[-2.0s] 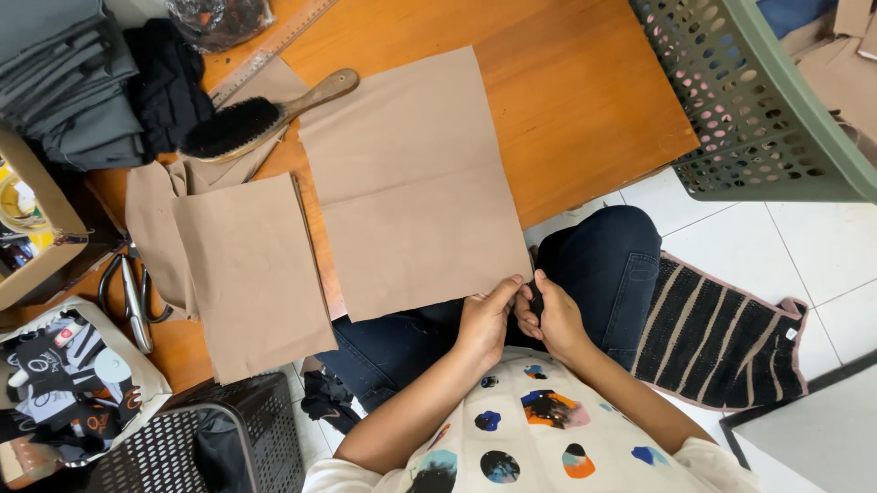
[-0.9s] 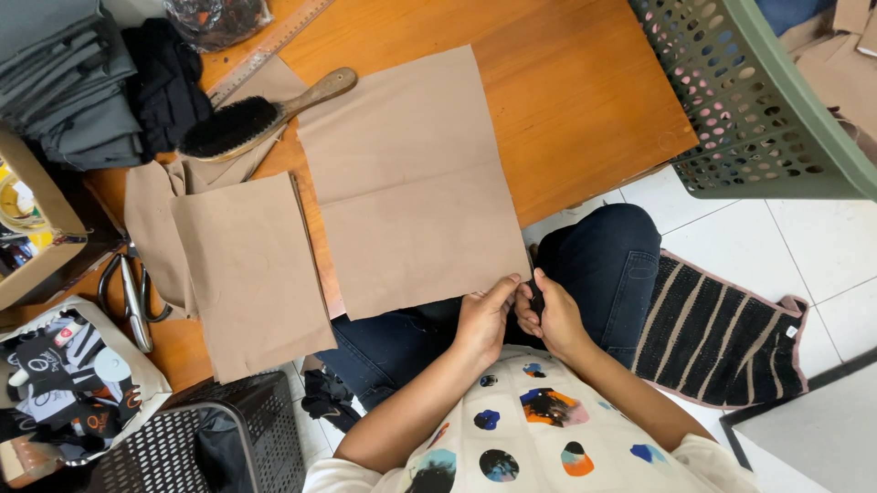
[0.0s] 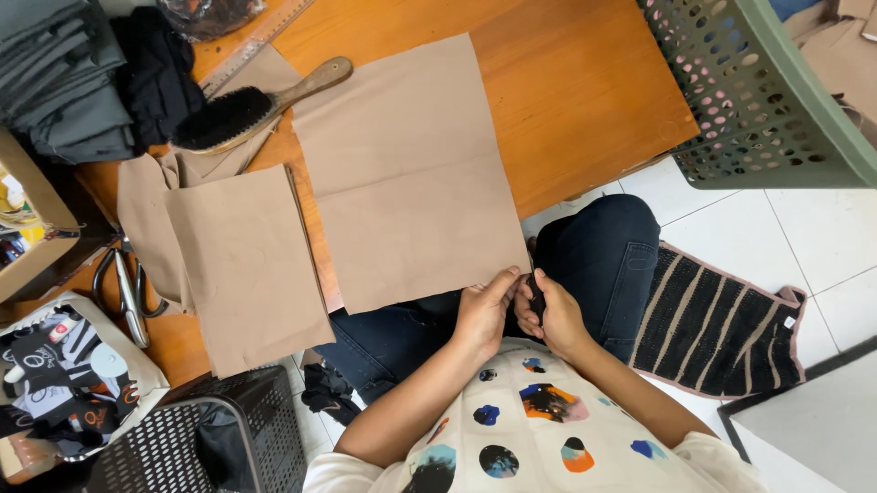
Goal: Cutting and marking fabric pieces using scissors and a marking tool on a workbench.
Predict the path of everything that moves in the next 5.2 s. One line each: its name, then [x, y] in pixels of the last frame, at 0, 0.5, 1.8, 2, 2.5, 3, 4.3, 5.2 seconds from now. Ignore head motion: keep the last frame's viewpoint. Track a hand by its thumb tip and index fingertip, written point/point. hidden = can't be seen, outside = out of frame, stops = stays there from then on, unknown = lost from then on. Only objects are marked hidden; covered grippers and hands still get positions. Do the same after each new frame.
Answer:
large tan fabric piece: [410, 178] [409, 182] [410, 181] [410, 180] [410, 182] [410, 182] [410, 182] [425, 201]
small black thread snips: [536, 292] [533, 291] [533, 292] [536, 292] [534, 292] [532, 292] [549, 262] [556, 269]
left hand: [526, 267]/[528, 273] [523, 271]/[522, 271] [523, 274]/[522, 270] [522, 275]/[520, 271] [523, 274]/[521, 271] [522, 274]/[521, 272] [512, 283]/[508, 300] [412, 339]/[435, 362]
right hand: [540, 267]/[528, 296] [537, 266]/[526, 296] [538, 268]/[526, 297] [542, 266]/[528, 296] [539, 266]/[527, 295] [539, 266]/[525, 296] [524, 259]/[531, 269] [530, 278]/[546, 278]

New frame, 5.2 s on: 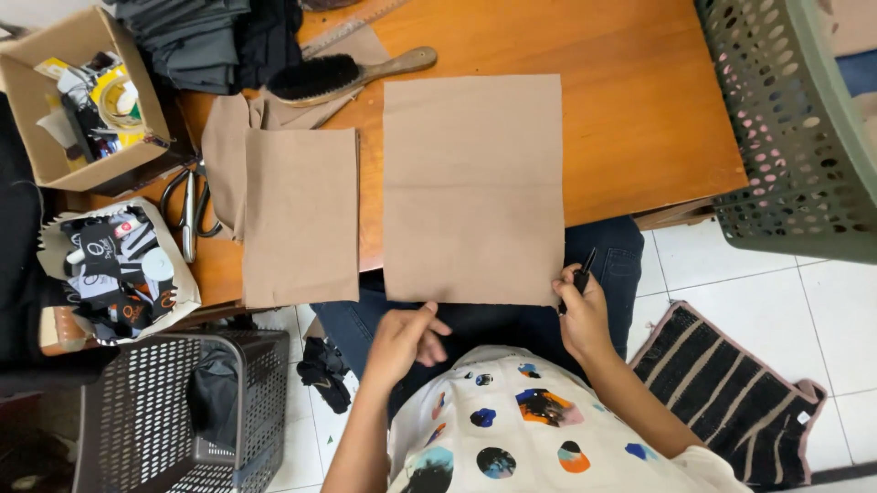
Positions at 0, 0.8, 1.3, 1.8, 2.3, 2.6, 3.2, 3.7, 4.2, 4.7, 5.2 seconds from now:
large tan fabric piece: [473, 189] [461, 210] [314, 223] [323, 231] [335, 234] [338, 230] [340, 232] [341, 234] stops
small black thread snips: [581, 278] [587, 279] [443, 271] [467, 277] [518, 282] [495, 276] [508, 271] [506, 265] [500, 267] [515, 267] [474, 302]
left hand: [436, 303]/[450, 331] [395, 148]/[401, 143] [247, 185]/[227, 151] [440, 334]/[447, 326] [419, 292]/[414, 288] [422, 296]/[414, 291] [424, 302]/[422, 294] [424, 306]/[421, 298] [421, 308]/[423, 300] [422, 314]/[423, 305] [444, 321]/[432, 305]
right hand: [554, 282]/[570, 285] [569, 298]/[581, 291] [425, 287]/[433, 282] [430, 299]/[455, 293] [489, 280]/[505, 291] [463, 283]/[488, 286] [467, 275]/[494, 282] [468, 268]/[492, 275] [468, 271]/[490, 276] [493, 252]/[502, 267] [482, 289]/[463, 320]

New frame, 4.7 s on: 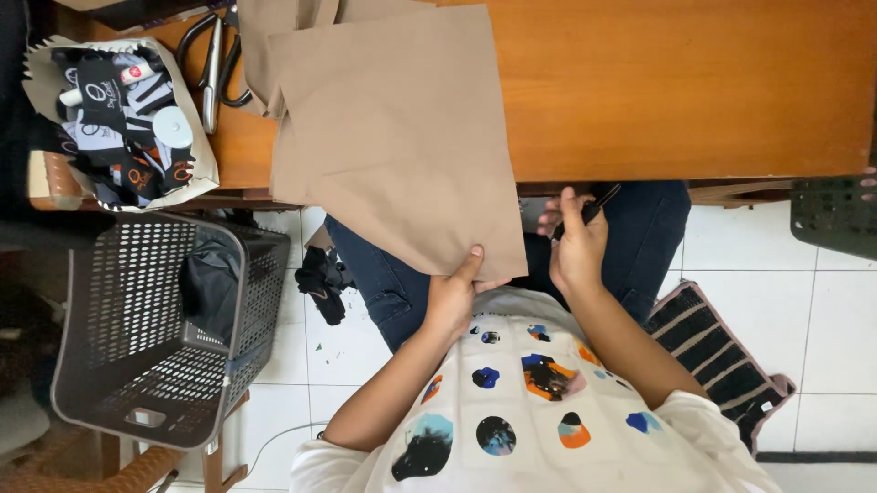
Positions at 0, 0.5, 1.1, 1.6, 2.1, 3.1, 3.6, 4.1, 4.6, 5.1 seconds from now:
small black thread snips: [589, 211] [528, 241] [527, 236] [529, 255] [526, 237] [523, 226] [527, 235] [527, 235] [525, 233] [522, 216]
left hand: [478, 243]/[473, 234] [500, 255]/[483, 235] [504, 261]/[486, 237] stops
right hand: [568, 189]/[573, 209] [541, 229]/[511, 258] [535, 221]/[510, 253] [528, 225]/[509, 260] [534, 215]/[507, 252] [529, 214]/[505, 253] [535, 211]/[514, 248] [532, 211]/[512, 250] [531, 202]/[509, 243] [529, 198]/[506, 239]

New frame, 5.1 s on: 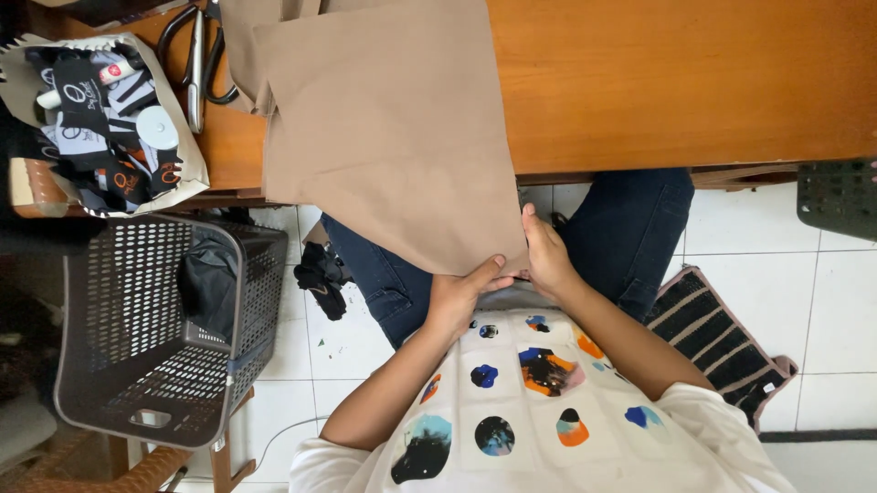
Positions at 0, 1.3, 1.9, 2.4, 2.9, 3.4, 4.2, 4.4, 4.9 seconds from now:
right hand: [528, 190]/[506, 234] [528, 190]/[503, 232] [531, 194]/[513, 233] [526, 187]/[503, 229] [528, 186]/[501, 222] [525, 181]/[498, 218] [529, 184]/[500, 213] [534, 185]/[502, 213] [530, 186]/[499, 220]

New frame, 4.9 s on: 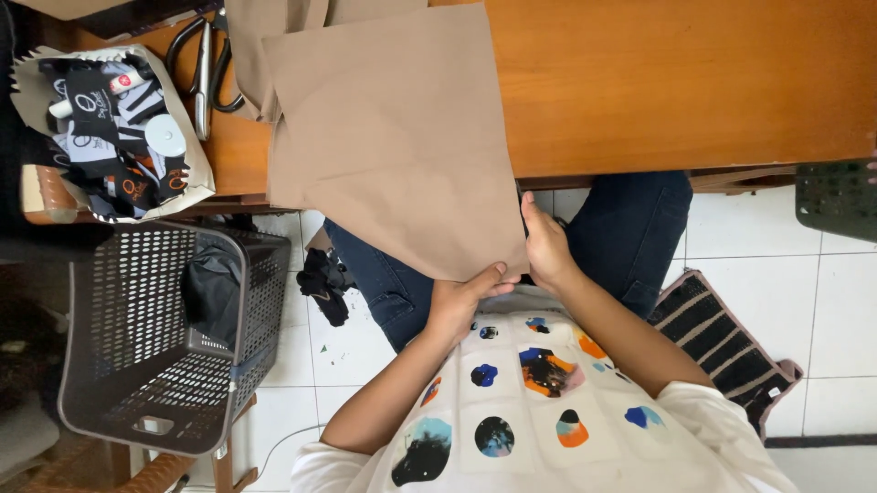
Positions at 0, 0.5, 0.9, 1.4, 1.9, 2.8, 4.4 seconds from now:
large tan fabric piece: [393, 141] [393, 140] [393, 142] [394, 141] [395, 140] [401, 149] [419, 156]
small black thread snips: [522, 210] [519, 199] [518, 195] [518, 196] [520, 203] [560, 246] [589, 248]
right hand: [528, 189]/[498, 222] [525, 185]/[497, 223] [527, 187]/[496, 221] [529, 186]/[497, 221] [528, 185]/[501, 214] [521, 254]/[547, 253] [549, 248]/[575, 260]

